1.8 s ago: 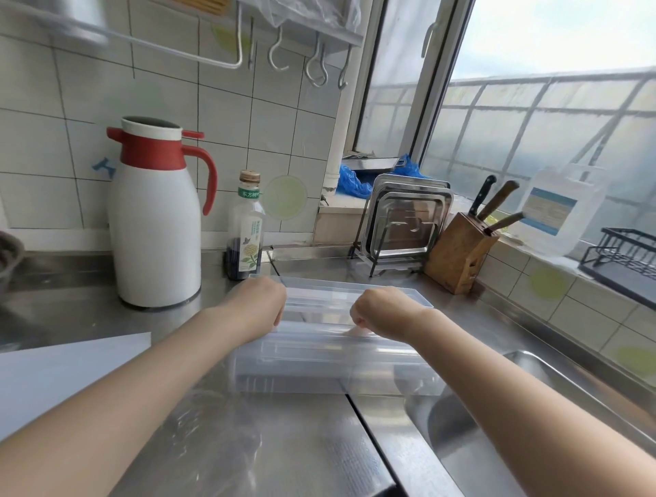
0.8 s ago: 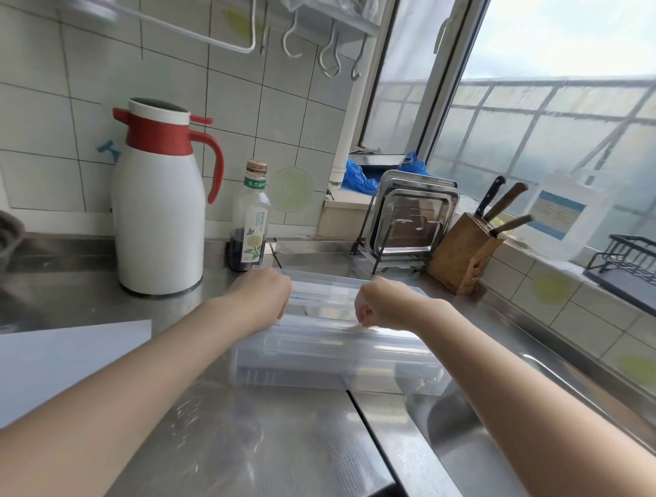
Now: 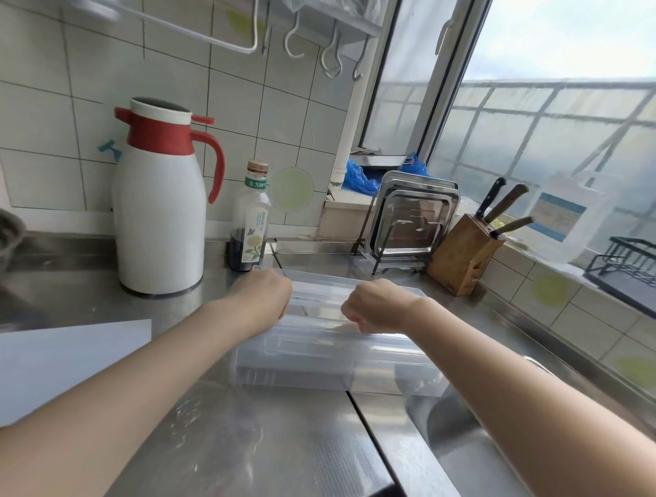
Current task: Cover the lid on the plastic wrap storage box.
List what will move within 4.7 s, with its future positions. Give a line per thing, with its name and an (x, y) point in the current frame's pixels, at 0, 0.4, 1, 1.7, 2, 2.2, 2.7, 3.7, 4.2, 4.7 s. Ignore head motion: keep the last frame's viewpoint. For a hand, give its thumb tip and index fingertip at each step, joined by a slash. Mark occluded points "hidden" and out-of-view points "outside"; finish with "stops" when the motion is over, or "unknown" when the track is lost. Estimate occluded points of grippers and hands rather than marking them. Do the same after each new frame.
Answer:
roll of plastic wrap: (330, 340) (330, 341) (340, 348) (342, 345) (342, 343) (342, 342) (342, 340) (338, 340) (341, 338) (345, 337)
left hand: (266, 304)/(278, 312) (280, 308)/(283, 316) (345, 321)/(348, 314) (336, 311)/(337, 316) (326, 314)/(334, 316) (307, 319)/(314, 324) (289, 310)/(289, 314) (270, 305)/(274, 312) (270, 301)/(273, 308) (268, 297)/(273, 305)
right hand: (365, 309)/(362, 318) (369, 314)/(366, 318) (369, 316)/(367, 315) (370, 316)/(367, 320) (372, 314)/(376, 315) (380, 318)/(385, 321) (399, 321)/(386, 315) (401, 311)/(398, 317) (413, 320)/(408, 325) (440, 319)/(431, 322)

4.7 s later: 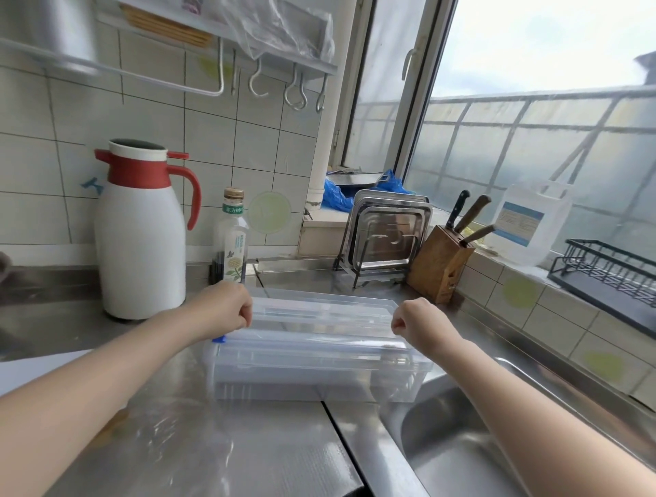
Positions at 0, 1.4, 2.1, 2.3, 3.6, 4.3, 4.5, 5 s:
roll of plastic wrap: (318, 349) (321, 358) (321, 365) (321, 365) (315, 367) stops
left hand: (240, 316)/(246, 323) (236, 326)/(243, 333) (214, 374)/(216, 399) (204, 370)/(212, 397) (230, 297)/(235, 303) (242, 284)/(241, 285) (244, 277)/(243, 280) (231, 305)/(249, 289)
right hand: (406, 326)/(399, 330) (426, 347)/(423, 355) (455, 431)/(437, 414) (454, 435)/(435, 419) (418, 332)/(417, 345) (412, 326)/(411, 336) (415, 328)/(415, 334) (426, 342)/(419, 338)

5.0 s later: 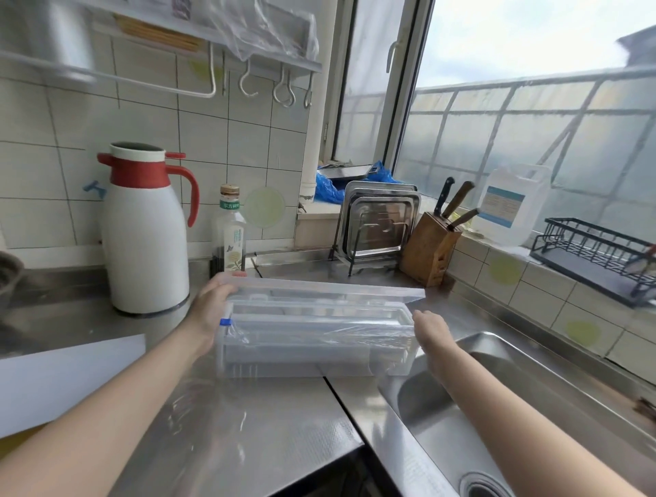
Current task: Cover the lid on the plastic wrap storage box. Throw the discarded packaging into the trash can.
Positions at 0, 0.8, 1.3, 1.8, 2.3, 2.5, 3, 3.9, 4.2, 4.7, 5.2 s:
clear plastic wrap storage box with lid: (318, 331) (320, 332) (312, 301) (308, 276) (307, 273) (307, 270) (306, 276) stops
yellow and white paper packaging with clear film: (56, 382) (56, 382) (56, 382) (56, 382) (56, 382) (56, 382) (56, 382) (138, 368) (234, 358) (267, 353) (277, 350)
left hand: (236, 291)/(251, 277) (231, 338)/(255, 294) (247, 302)/(261, 269) (254, 280)/(262, 252) (254, 282)/(266, 249) (256, 283)/(264, 248) (256, 312)/(257, 297) (280, 379)/(267, 363) (344, 480)/(307, 390) outside/(309, 421) (250, 459)/(271, 478)
right hand: (416, 317)/(410, 314) (394, 344)/(399, 329) (376, 308)/(378, 276) (358, 285)/(362, 256) (354, 292)/(357, 265) (330, 295)/(331, 297) (247, 359)/(264, 368) (357, 393)/(351, 390) (414, 396)/(416, 391) (445, 425)/(446, 395) (458, 407)/(456, 387)

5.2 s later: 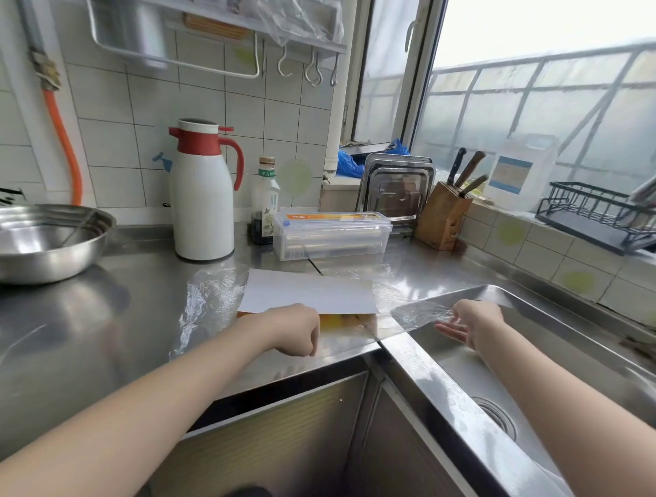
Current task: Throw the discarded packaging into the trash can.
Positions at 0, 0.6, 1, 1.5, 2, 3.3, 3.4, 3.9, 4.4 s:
yellow and white paper packaging with clear film: (308, 295) (319, 296) (315, 305) (304, 303) (301, 305) (335, 304) (333, 303) (334, 313) (326, 309)
left hand: (299, 337)/(314, 354) (286, 248)/(302, 250) (313, 254)/(325, 224) (294, 313)/(297, 283) (254, 299)/(267, 293) (346, 304)/(344, 270) (346, 302)/(339, 285) (347, 314)/(344, 299) (349, 315)/(349, 299)
right hand: (456, 318)/(456, 308) (389, 283)/(383, 279) (333, 312)/(330, 273) (322, 314)/(328, 290) (322, 316)/(321, 309) (336, 339)/(342, 337) (343, 334)/(341, 326) (377, 286)/(397, 308) (373, 304)/(378, 298)

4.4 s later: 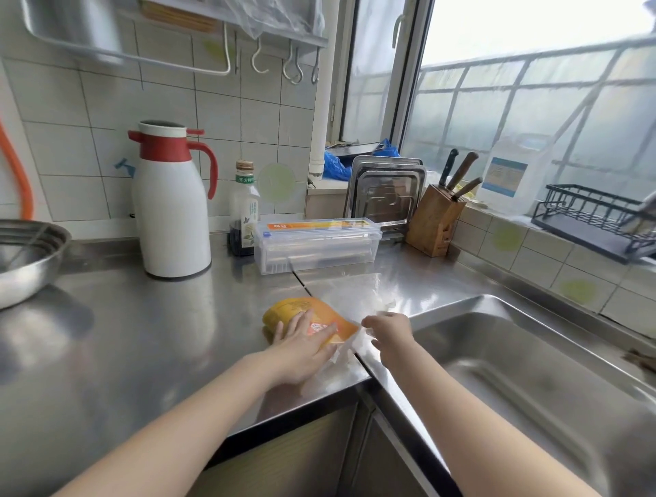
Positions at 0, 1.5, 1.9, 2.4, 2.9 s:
yellow and white paper packaging with clear film: (315, 321) (292, 452) outside outside outside
left hand: (335, 341)/(336, 321) (302, 373)/(314, 369) (307, 445)/(318, 443) (296, 489)/(307, 490) outside
right hand: (362, 326)/(368, 317) (407, 353)/(409, 348) (394, 386)/(396, 375) (394, 411)/(385, 406) (385, 417)/(377, 418)

